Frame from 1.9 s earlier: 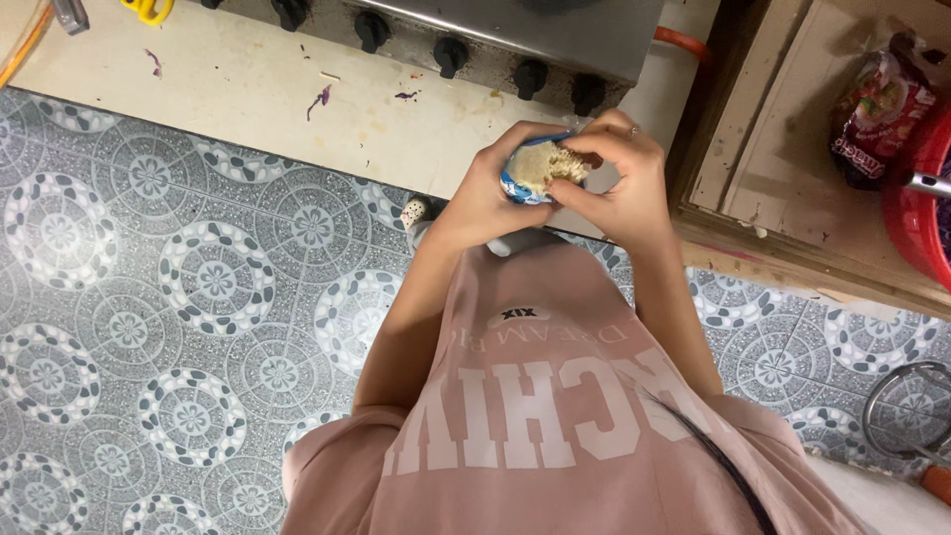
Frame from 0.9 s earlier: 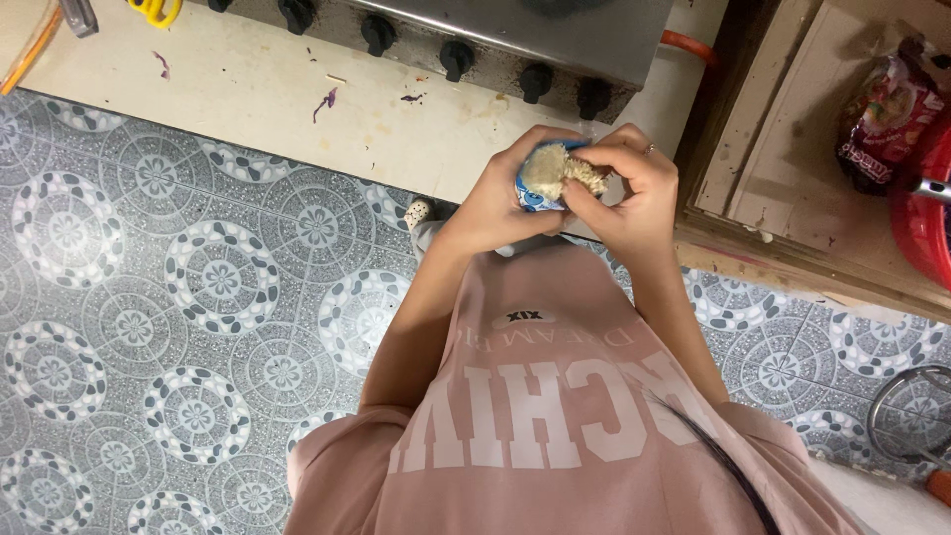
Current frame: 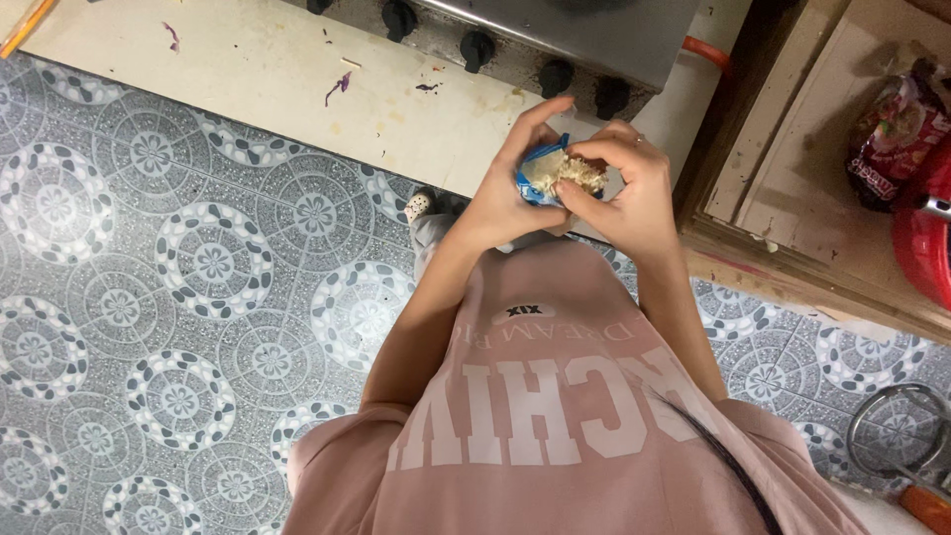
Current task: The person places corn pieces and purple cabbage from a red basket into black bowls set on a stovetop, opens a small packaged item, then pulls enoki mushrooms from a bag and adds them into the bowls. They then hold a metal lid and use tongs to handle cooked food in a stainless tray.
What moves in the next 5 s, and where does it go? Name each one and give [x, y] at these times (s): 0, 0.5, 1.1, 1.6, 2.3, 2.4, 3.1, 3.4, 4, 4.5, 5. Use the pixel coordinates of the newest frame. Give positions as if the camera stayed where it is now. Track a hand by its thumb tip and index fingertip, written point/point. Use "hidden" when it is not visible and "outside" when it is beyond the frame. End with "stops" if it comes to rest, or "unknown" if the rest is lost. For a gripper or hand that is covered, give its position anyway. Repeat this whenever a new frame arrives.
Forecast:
blue and clear bag of enoki mushrooms: [553, 175] [544, 169] [545, 170] [558, 177] [549, 178] [548, 177] [558, 157] [559, 162] [556, 160] stops
left hand: [567, 212]/[569, 102] [558, 200]/[547, 89] [557, 201]/[555, 91] [570, 207]/[583, 107] [563, 211]/[582, 110] [561, 210]/[578, 109] [560, 181]/[562, 132] [561, 187]/[568, 140] [566, 180]/[576, 127] [562, 183]/[570, 125] [564, 186]/[554, 123]
right hand: [565, 184]/[575, 153] [558, 174]/[569, 150] [567, 169]/[569, 148] [574, 170]/[573, 157] [562, 177]/[564, 155] [566, 173]/[564, 156] [567, 165]/[583, 139] [580, 154]/[585, 143] [576, 153]/[580, 141] [575, 159]/[586, 144] [576, 169]/[583, 143]

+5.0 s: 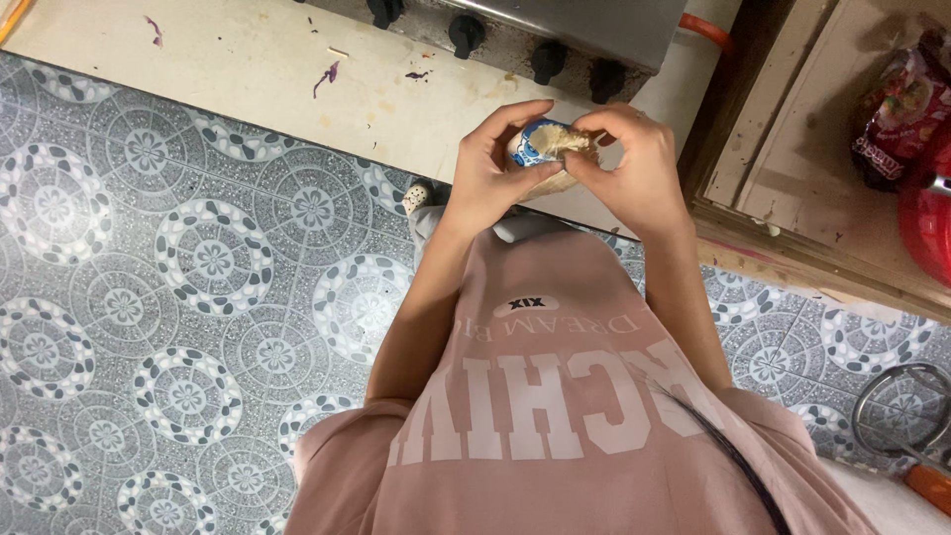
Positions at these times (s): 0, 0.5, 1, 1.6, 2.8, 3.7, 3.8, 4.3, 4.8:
blue and clear bag of enoki mushrooms: [545, 150] [542, 151] [545, 162] [543, 167] [541, 162] [534, 167] [534, 168] [538, 167] [533, 182]
left hand: [559, 170]/[548, 105] [556, 168]/[536, 99] [543, 191]/[561, 119] [538, 194]/[560, 126] [538, 189]/[558, 114] [531, 183]/[554, 104] [532, 185]/[551, 103] [547, 198]/[570, 101] [521, 125]/[552, 95]
right hand: [571, 153]/[578, 126] [573, 144]/[566, 125] [563, 154]/[564, 136] [557, 168]/[559, 145] [558, 160]/[557, 137] [558, 157]/[543, 140] [558, 161]/[541, 141] [552, 169]/[547, 145] [529, 183]/[525, 152]

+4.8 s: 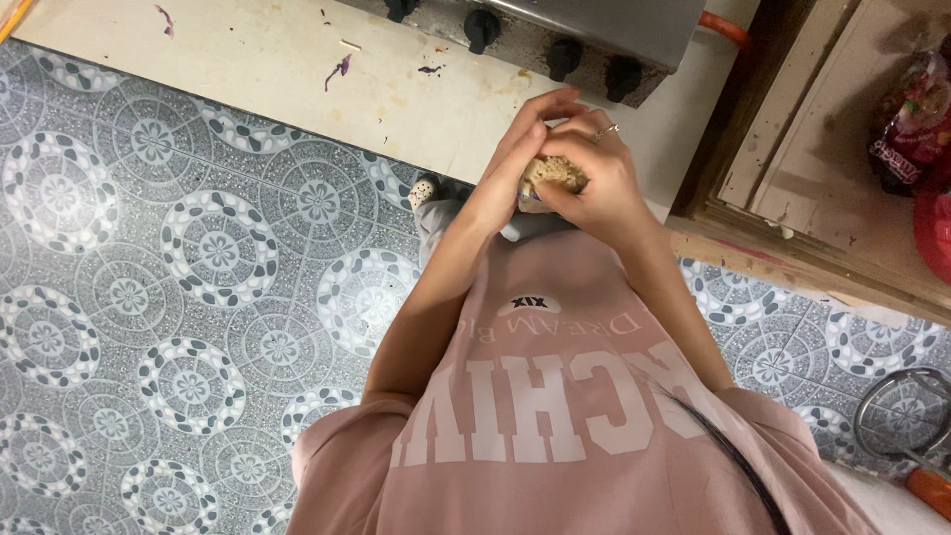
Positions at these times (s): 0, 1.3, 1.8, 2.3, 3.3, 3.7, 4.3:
blue and clear bag of enoki mushrooms: [547, 181] [528, 184] [531, 182] [569, 162] [518, 117] [473, 93] [412, 42]
left hand: [537, 124]/[568, 93] [471, 88]/[543, 104] [471, 82]/[532, 103] [555, 163]/[562, 140] [506, 121]/[501, 105] [487, 127]/[474, 58] [437, 105]/[414, 0]
right hand: [542, 182]/[540, 151] [531, 176]/[516, 159] [531, 180]/[515, 156] [575, 143]/[580, 125] [507, 101]/[522, 77] [479, 60]/[489, 31] [464, 49]/[466, 43]

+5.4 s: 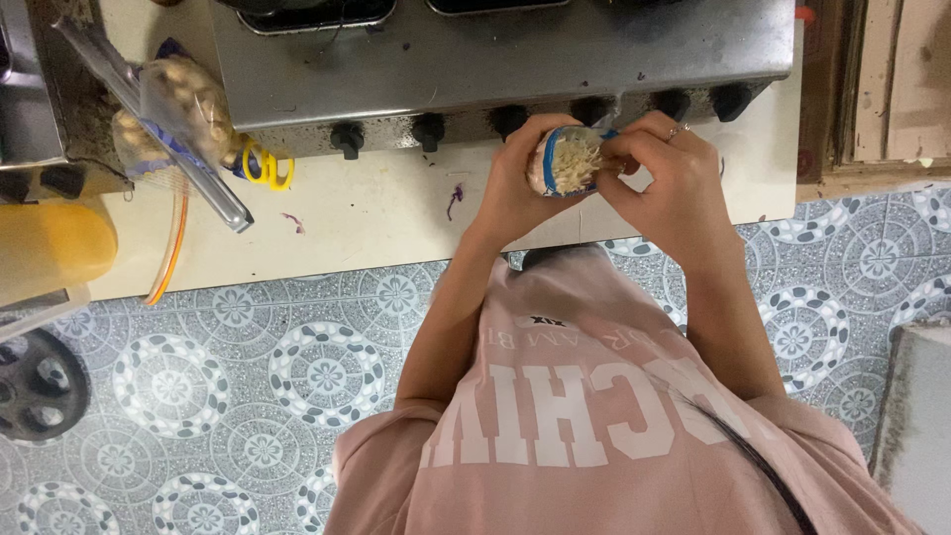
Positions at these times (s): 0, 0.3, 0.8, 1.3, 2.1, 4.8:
blue and clear bag of enoki mushrooms: [566, 160] [585, 147] [644, 98] [676, 27] outside [631, 33]
left hand: [599, 192]/[578, 125] [607, 184]/[589, 119] [673, 127]/[653, 70] [695, 75]/[669, 13] [712, 1]/outside [654, 48]/[628, 13]
right hand: [605, 170]/[609, 154] [623, 155]/[629, 140] [681, 110]/[688, 76] outside outside unknown

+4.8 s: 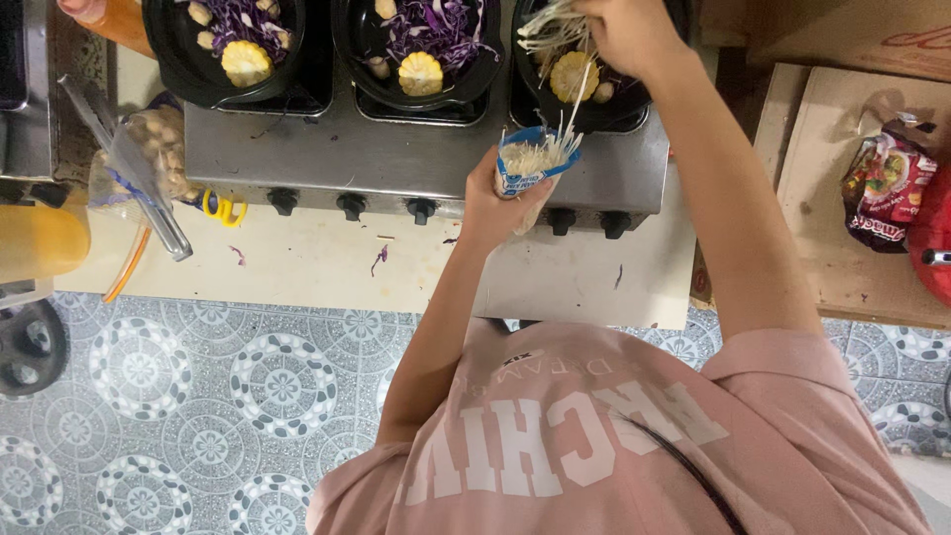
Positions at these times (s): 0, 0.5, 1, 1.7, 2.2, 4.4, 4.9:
blue and clear bag of enoki mushrooms: [533, 166] [530, 173] [530, 174] [505, 179] [434, 126] [377, 68] [396, 62]
bunch of white enoki mushrooms: hidden [543, 45] [559, 16] stops
bunch of white enoki mushrooms: hidden hidden hidden hidden [457, 116] [414, 0] [393, 7]
left hand: [549, 182]/[534, 150] [546, 189]/[531, 162] [551, 189]/[534, 158] [535, 204]/[508, 167] [467, 140]/[434, 117] [390, 71]/[374, 62] [407, 69]/[391, 61]

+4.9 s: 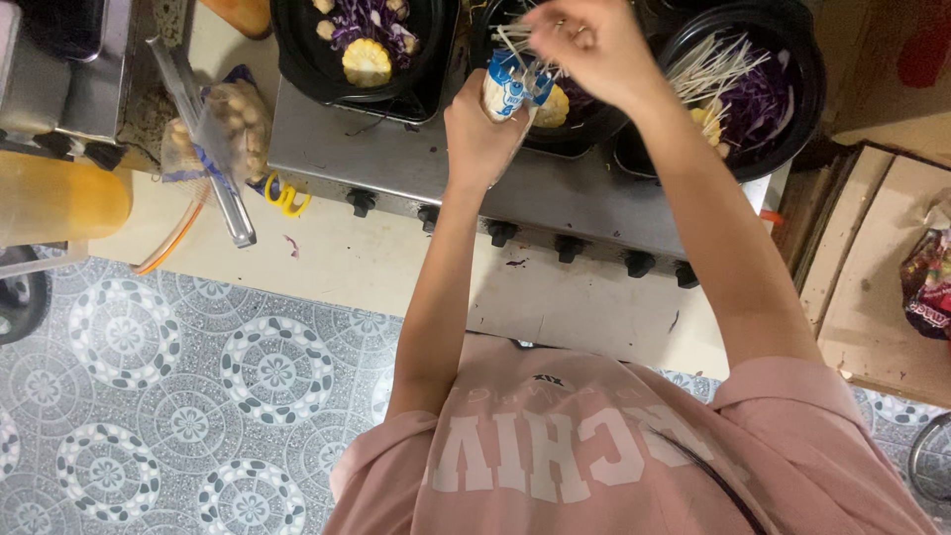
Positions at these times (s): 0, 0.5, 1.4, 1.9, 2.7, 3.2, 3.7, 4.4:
blue and clear bag of enoki mushrooms: [513, 92] [496, 118] [501, 107] [511, 94] [482, 110] [461, 147] [443, 176] [465, 184]
small bunch of white enoki mushrooms: hidden hidden [522, 94] [537, 71] [555, 26] [525, 33] [535, 46] [535, 46]
single enoki mushroom strand: hidden hidden hidden [511, 178] [511, 178] [511, 178] [479, 139] hidden
left hand: [523, 101]/[507, 90] [513, 122]/[500, 101] [523, 114]/[512, 82] [532, 104]/[518, 77] [502, 112]/[489, 93] [481, 145]/[469, 127] [462, 177]/[451, 162] [484, 190]/[468, 166]

